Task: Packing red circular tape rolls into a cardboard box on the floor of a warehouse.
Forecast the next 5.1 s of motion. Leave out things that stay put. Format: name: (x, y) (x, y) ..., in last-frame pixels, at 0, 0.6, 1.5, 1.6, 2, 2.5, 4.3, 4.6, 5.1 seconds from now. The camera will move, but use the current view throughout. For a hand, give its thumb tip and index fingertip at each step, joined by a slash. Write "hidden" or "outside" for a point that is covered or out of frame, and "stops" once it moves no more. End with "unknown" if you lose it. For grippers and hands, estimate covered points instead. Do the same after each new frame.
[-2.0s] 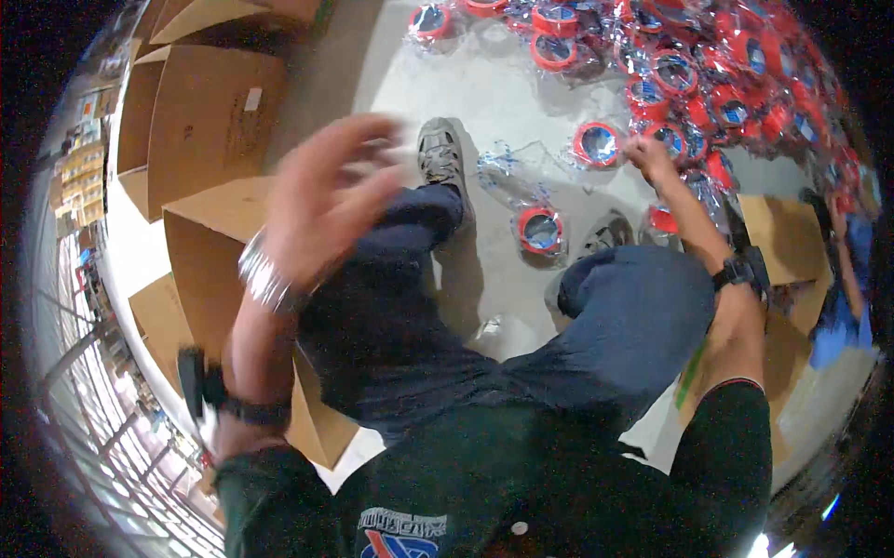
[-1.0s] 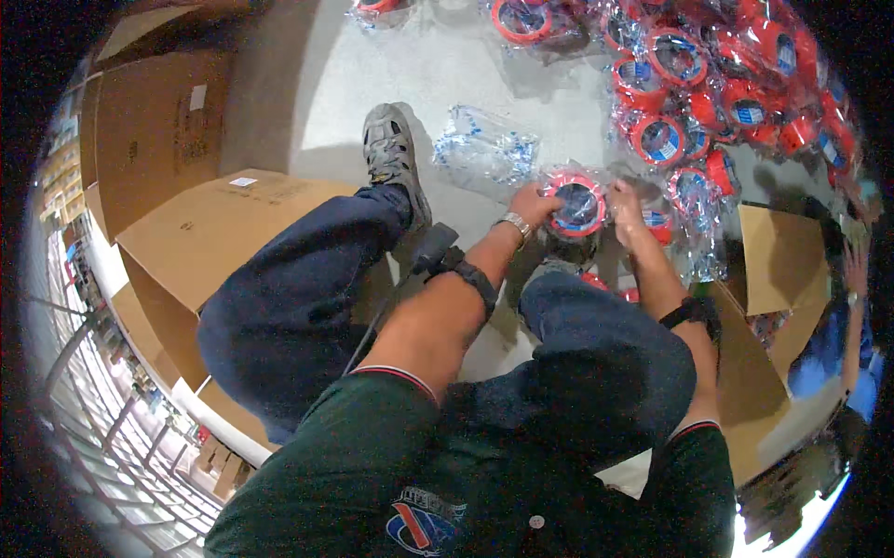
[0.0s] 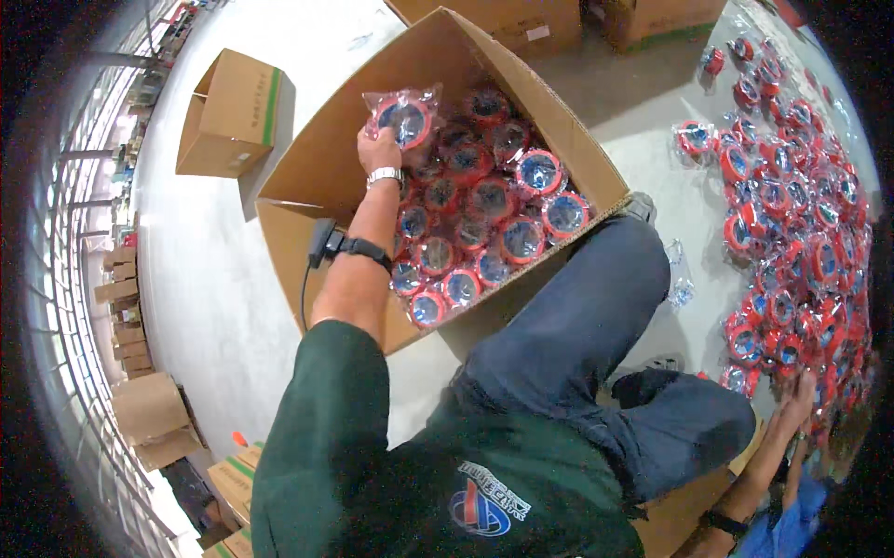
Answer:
red tape roll in clear wrap: hidden hidden hidden hidden (624, 406) (683, 370) hidden hidden hidden
red tape roll in clear wrap: hidden hidden hidden hidden (627, 426) (627, 426) (691, 331) (698, 243) (702, 268)
left hand: (391, 129)/(383, 125) (418, 172)/(418, 170) (452, 188)/(448, 182) (448, 172)/(438, 171) (687, 137)/(695, 116) (706, 332)/(719, 316) (722, 325)/(719, 325) (705, 236)/(704, 242) (718, 251)/(709, 258)
right hand: (807, 380)/(804, 372) (694, 480)/(691, 479) (667, 474)/(665, 472) (647, 474)/(644, 472) (600, 413)/(597, 412) (676, 394)/(673, 393) (736, 352)/(733, 353) (748, 326)/(744, 325) (748, 284)/(742, 283)

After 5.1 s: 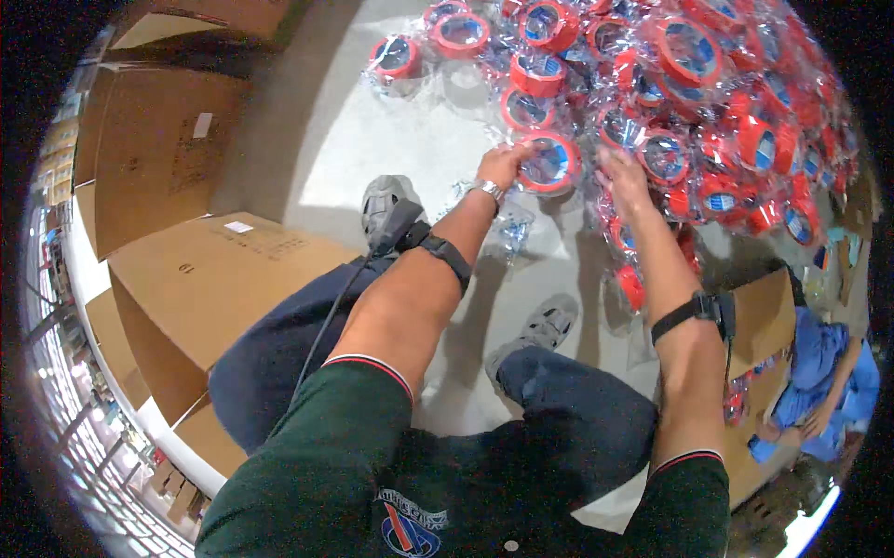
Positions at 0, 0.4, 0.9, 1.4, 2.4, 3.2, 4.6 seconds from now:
red tape roll in clear wrap: (546, 162) (546, 144) (337, 429) (252, 523) (294, 363) hidden hidden
red tape roll in clear wrap: hidden hidden hidden hidden hidden (642, 241) (503, 405)
left hand: (528, 145)/(528, 159) (525, 121)/(521, 115) (286, 478)/(212, 332) (247, 487)/(201, 436) (284, 360)/(277, 340) (164, 306)/(156, 269) (482, 494)/(393, 326)
right hand: (608, 150)/(601, 152) (589, 132)/(580, 135) (503, 398)/(450, 379) (288, 552)/(284, 556) (660, 370)/(653, 368) (681, 224)/(678, 230) (511, 498)/(538, 476)

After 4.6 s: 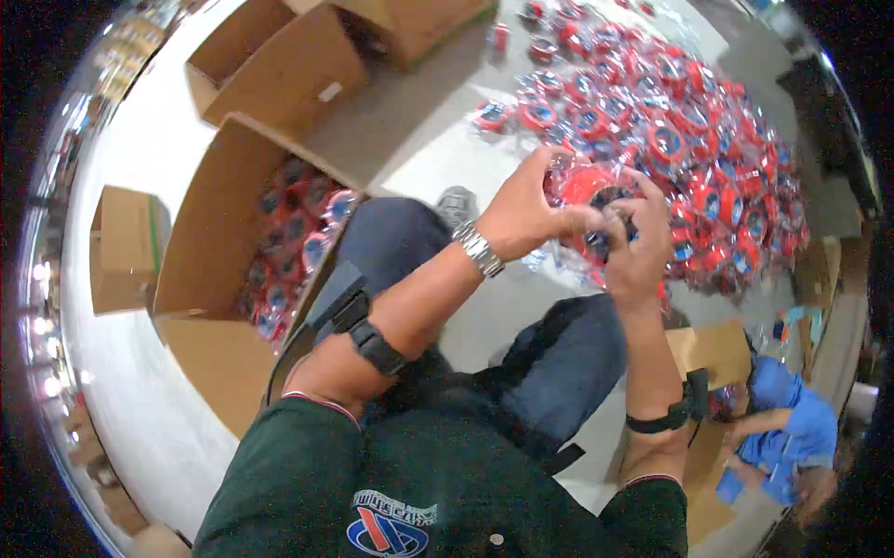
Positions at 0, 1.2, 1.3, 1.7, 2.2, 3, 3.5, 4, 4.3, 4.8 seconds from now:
red tape roll in clear wrap: (590, 206) (417, 337) (410, 351) (282, 277) (305, 288) hidden hidden hidden hidden hidden
red tape roll in clear wrap: hidden hidden hidden hidden (606, 268) (610, 271) (588, 284) (630, 235) (510, 248) (389, 314)
left hand: (591, 223)/(561, 159) (338, 362)/(338, 276) (321, 380)/(337, 286) (278, 283)/(273, 272) (302, 294)/(304, 284) (528, 168)/(540, 147) (581, 284)/(563, 274) (618, 229)/(598, 207) (507, 224)/(501, 176) (419, 284)/(407, 225)
right hand: (607, 213)/(613, 211) (431, 276)/(440, 282) (412, 302)/(423, 313) (659, 217)/(653, 218) (676, 318)/(675, 315) (626, 275)/(622, 275) (595, 289)/(590, 291) (651, 217)/(641, 214) (580, 230)/(575, 224) (470, 319)/(469, 315)

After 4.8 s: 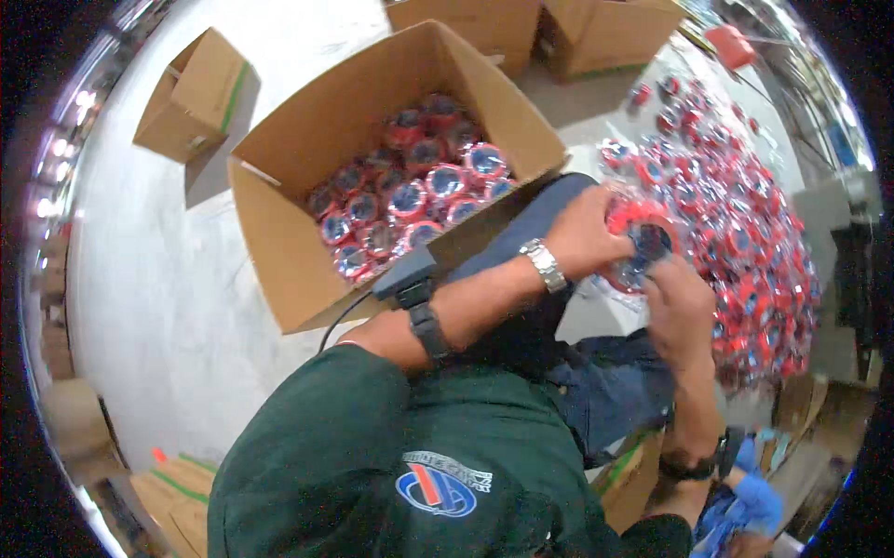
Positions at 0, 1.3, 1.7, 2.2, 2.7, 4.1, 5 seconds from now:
red tape roll in clear wrap: (638, 244) (392, 201) hidden hidden hidden hidden hidden
red tape roll in clear wrap: (641, 348) (641, 348) (641, 348) (626, 351) (596, 321) (709, 262) (657, 249)
red tape roll in clear wrap: (675, 349) (675, 349) (675, 349) (675, 349) (681, 349) (714, 269) (673, 231)
left hand: (622, 241)/(620, 196) (391, 204)/(397, 217) (376, 130)/(372, 127) (653, 241)/(665, 232) (587, 310)/(590, 303) (696, 256)/(700, 229) (633, 242)/(675, 180)
right hand: (659, 279)/(663, 274) (699, 414)/(693, 413) (651, 387)/(647, 384) (623, 364)/(619, 363) (650, 364)/(647, 365) (732, 273)/(728, 269) (714, 237)/(709, 228)

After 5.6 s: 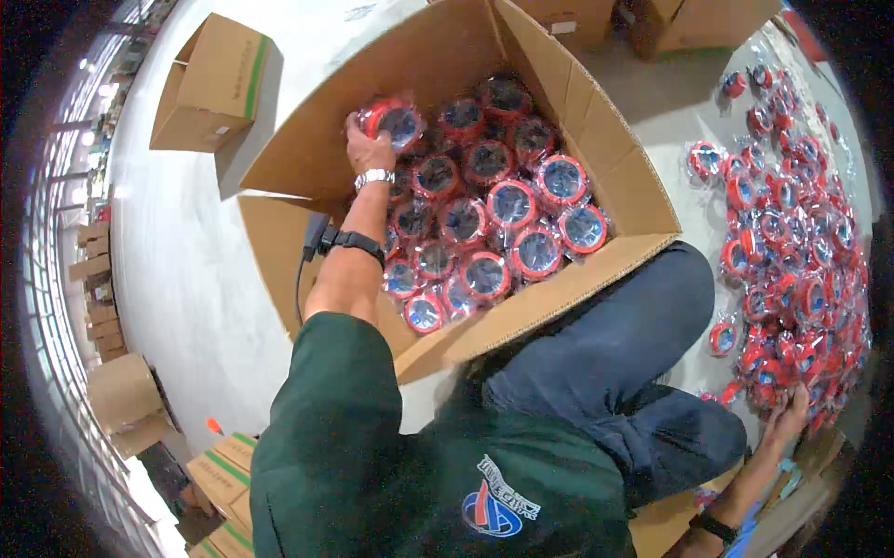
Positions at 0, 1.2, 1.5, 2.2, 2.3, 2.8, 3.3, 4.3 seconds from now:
red tape roll in clear wrap: hidden (758, 252) (758, 252) (743, 252) (740, 262) (773, 285) (771, 362) (680, 455)
left hand: (382, 130)/(357, 110) (438, 111)/(434, 98) (780, 203)/(791, 182) (731, 233)/(720, 238) (734, 257)/(722, 248) (767, 286)/(768, 279) (785, 372)/(803, 306) (655, 480)/(739, 430)
right hand: (804, 383)/(800, 378) (741, 432)/(737, 427) (740, 375)/(734, 374) (743, 270)/(740, 268) (739, 282)/(737, 279) (780, 336)/(775, 330) (814, 355)/(808, 350) (732, 416)/(747, 394)

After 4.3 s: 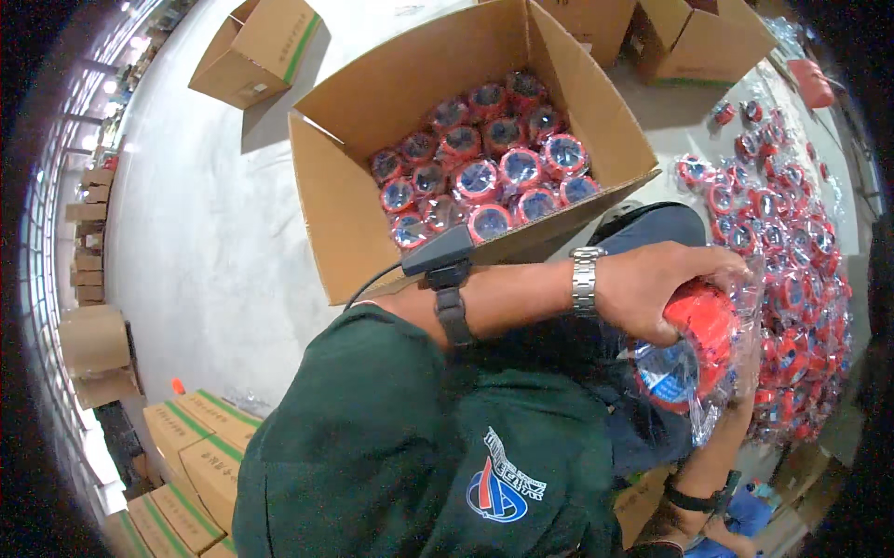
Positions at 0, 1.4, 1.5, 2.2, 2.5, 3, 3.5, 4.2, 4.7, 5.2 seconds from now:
red tape roll in clear wrap: (729, 267) (729, 267) (729, 267) (716, 279) (700, 315) (780, 306) (734, 251) (541, 133) (405, 205) hidden
red tape roll in clear wrap: (711, 337) (711, 337) (711, 337) (698, 341) (711, 324) (782, 313) hidden hidden hidden hidden
left hand: (673, 340)/(737, 271) (685, 116)/(688, 109) (711, 146)/(715, 136) (704, 262)/(702, 254) (696, 303)/(692, 300) (777, 286)/(773, 275) (713, 220)/(709, 167) (533, 153)/(534, 104) (428, 236)/(423, 235) (405, 116)/(397, 108)
right hand: (728, 321)/(738, 305) (717, 367)/(714, 366) (712, 365)/(709, 365) (693, 351)/(690, 351) (708, 340)/(706, 341) (783, 328)/(780, 324) (783, 274)/(788, 273) (784, 280)/(777, 281) (765, 435)/(763, 430) (760, 371)/(756, 370)

